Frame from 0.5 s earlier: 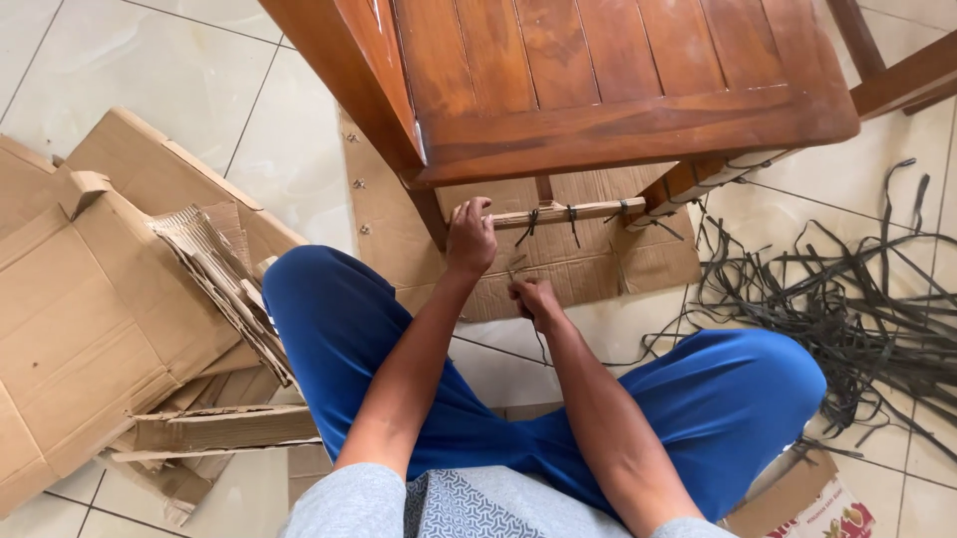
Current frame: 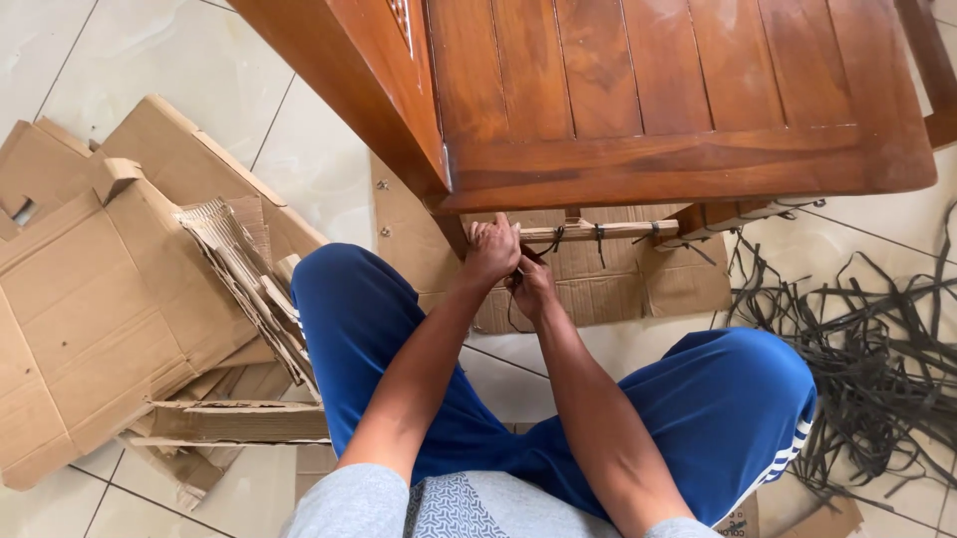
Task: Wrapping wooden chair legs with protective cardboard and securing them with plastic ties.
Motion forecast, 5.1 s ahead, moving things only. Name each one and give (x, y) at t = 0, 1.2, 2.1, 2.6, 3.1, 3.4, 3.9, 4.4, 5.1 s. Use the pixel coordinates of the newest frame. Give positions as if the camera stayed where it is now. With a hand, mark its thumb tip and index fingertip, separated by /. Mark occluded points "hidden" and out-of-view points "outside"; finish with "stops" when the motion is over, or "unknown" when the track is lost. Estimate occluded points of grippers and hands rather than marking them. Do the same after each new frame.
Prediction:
thin black plastic tie: (514, 284) (511, 257) (515, 229) (515, 234) (507, 236) (509, 244) (514, 248) (520, 248) (518, 256)
left hand: (517, 228)/(507, 229) (511, 233)/(510, 228) (515, 236)/(511, 237) (514, 240)/(511, 234) (510, 225)/(503, 227) (512, 228)/(504, 231) (515, 228)/(507, 234) (529, 227)/(523, 229) (525, 239)/(529, 230)
right hand: (509, 258)/(513, 252) (510, 268)/(504, 267) (523, 212)/(519, 224) (551, 206)/(534, 209) (510, 262)/(526, 238) (508, 265)/(503, 250) (515, 263)/(509, 249) (517, 257)/(516, 254) (521, 268)/(522, 269)

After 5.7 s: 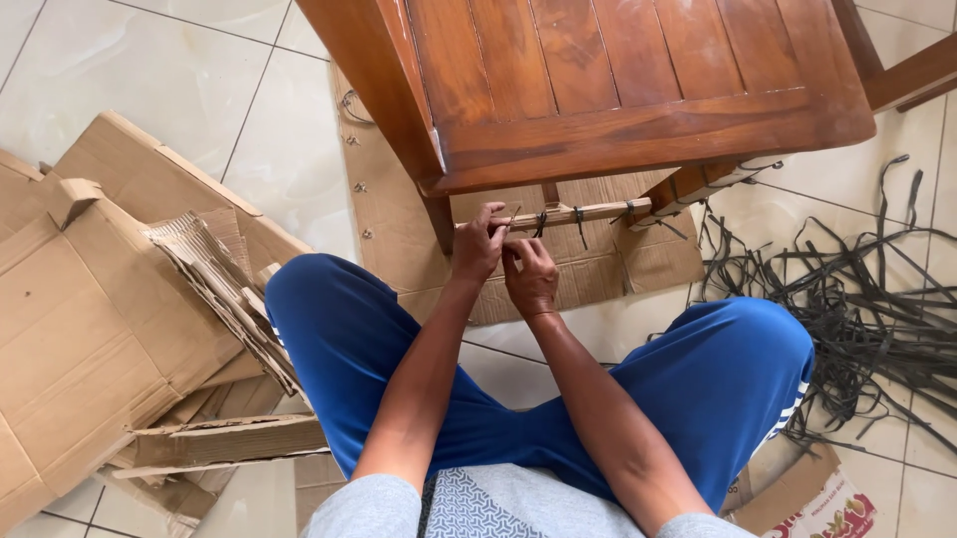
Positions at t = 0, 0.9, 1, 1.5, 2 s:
right hand: (505, 251)/(504, 250) (512, 231)/(512, 229) (512, 227)/(515, 225) (502, 233)/(498, 228) (507, 227)/(503, 225)

